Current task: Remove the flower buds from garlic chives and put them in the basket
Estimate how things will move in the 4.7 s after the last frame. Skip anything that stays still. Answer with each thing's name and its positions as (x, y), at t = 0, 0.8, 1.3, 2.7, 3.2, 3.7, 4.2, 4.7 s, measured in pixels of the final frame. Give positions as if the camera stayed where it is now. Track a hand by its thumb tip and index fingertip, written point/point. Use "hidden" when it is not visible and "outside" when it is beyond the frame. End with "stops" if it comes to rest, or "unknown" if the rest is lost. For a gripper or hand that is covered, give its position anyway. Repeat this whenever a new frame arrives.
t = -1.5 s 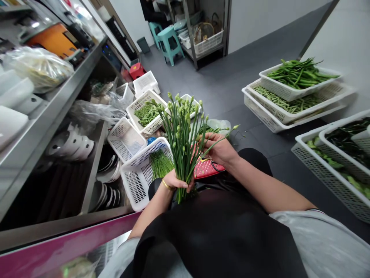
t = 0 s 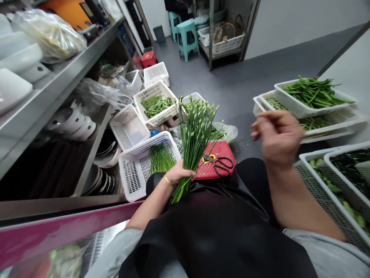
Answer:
left hand: (197, 176)/(194, 172) (199, 181)/(196, 174) (200, 177)/(195, 173) (200, 182)/(197, 175) (199, 183)/(198, 176) (200, 183)/(198, 177) (200, 184)/(201, 175) (200, 184)/(204, 171)
right hand: (245, 118)/(246, 115) (226, 118)/(228, 116) (210, 144)/(210, 140) (227, 117)/(227, 113) (216, 124)/(216, 128) (205, 149)/(208, 148) (205, 149)/(206, 145) (203, 151)/(206, 153)

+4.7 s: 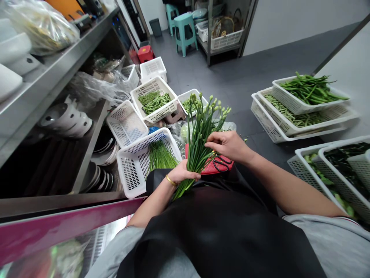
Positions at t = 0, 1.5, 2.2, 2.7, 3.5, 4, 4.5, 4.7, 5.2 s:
left hand: (202, 178)/(205, 166) (203, 179)/(200, 174) (203, 180)/(200, 174) (202, 181)/(200, 175) (200, 180)/(204, 170) (200, 181)/(201, 173) (198, 182)/(200, 175) (195, 180)/(197, 172) (197, 180)/(201, 169)
right hand: (205, 145)/(208, 147) (211, 137)/(214, 140) (206, 142)/(206, 139) (224, 114)/(224, 114) (231, 114)/(233, 108) (220, 132)/(220, 137) (215, 139)/(224, 139) (216, 139)/(221, 137) (225, 116)/(228, 115)

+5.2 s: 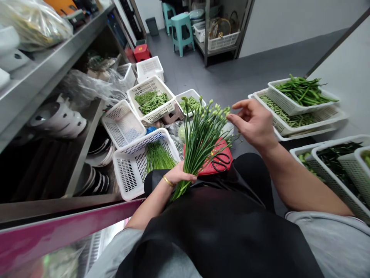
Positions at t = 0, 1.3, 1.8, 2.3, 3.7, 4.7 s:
right hand: (225, 116)/(228, 115) (218, 127)/(220, 129) (217, 136)/(220, 137) (219, 120)/(223, 126) (206, 146)/(204, 146) (208, 141)/(207, 141)

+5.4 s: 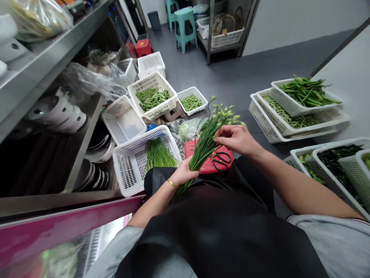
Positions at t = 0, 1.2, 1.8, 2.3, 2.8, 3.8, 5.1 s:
bunch of garlic chives with flower buds: (203, 148) (195, 130) (203, 129) (203, 129) (189, 136) (197, 140) (195, 145)
left hand: (201, 172)/(203, 160) (189, 156)/(189, 148) (191, 140)/(192, 136) (201, 154)/(204, 138) (196, 160)/(198, 150) (203, 163)/(203, 156) (198, 167)/(197, 161)
right hand: (214, 139)/(216, 140) (208, 161)/(206, 149) (194, 126)/(197, 126) (194, 130)/(194, 126) (217, 114)/(216, 116) (214, 124)/(213, 122) (222, 106)/(225, 109)

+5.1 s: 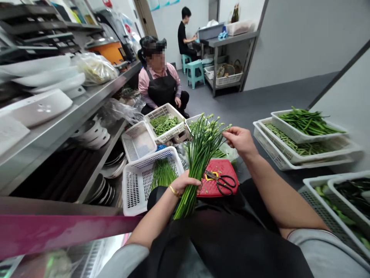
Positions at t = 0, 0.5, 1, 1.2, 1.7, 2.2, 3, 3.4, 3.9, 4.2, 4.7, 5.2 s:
left hand: (200, 184)/(200, 180) (206, 183)/(201, 180) (205, 188)/(203, 184) (206, 186)/(204, 181) (205, 185)/(200, 181) (206, 188)/(207, 180) (206, 188)/(201, 184) (206, 188)/(199, 185) (205, 187)/(199, 185) (206, 188)/(203, 184) stops
right hand: (219, 133)/(223, 135) (219, 142)/(221, 143) (223, 139)/(221, 138) (226, 137)/(224, 135) (219, 140)/(223, 145) (216, 140)/(219, 144) (221, 138)/(223, 135) (214, 156)/(213, 155) (214, 154)/(215, 154) (213, 155)/(214, 154) (218, 142)/(221, 147) (217, 146)/(220, 144)

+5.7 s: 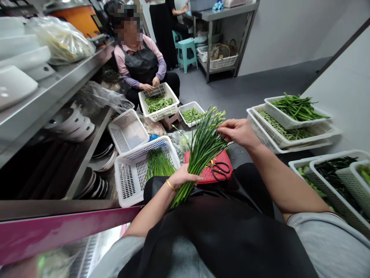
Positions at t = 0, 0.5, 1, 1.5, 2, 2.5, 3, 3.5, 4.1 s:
bunch of garlic chives with flower buds: (199, 156) (198, 157) (200, 156) (201, 157) (201, 160) (203, 161) (193, 151) (207, 163) (192, 161)
left hand: (203, 180)/(204, 174) (203, 180)/(206, 171) (202, 180)/(204, 173) (202, 181)/(199, 177) (203, 180)/(203, 171) (204, 181)/(199, 176) (199, 172)/(194, 170) (204, 188)/(198, 184) (201, 167)/(204, 164)
right hand: (215, 130)/(216, 131) (214, 136)/(220, 140) (219, 126)/(221, 122) (225, 120)/(226, 121) (196, 145)/(198, 146) (210, 133)/(212, 137) (221, 154)/(219, 151) (217, 137)/(216, 136) (183, 129)/(192, 139)

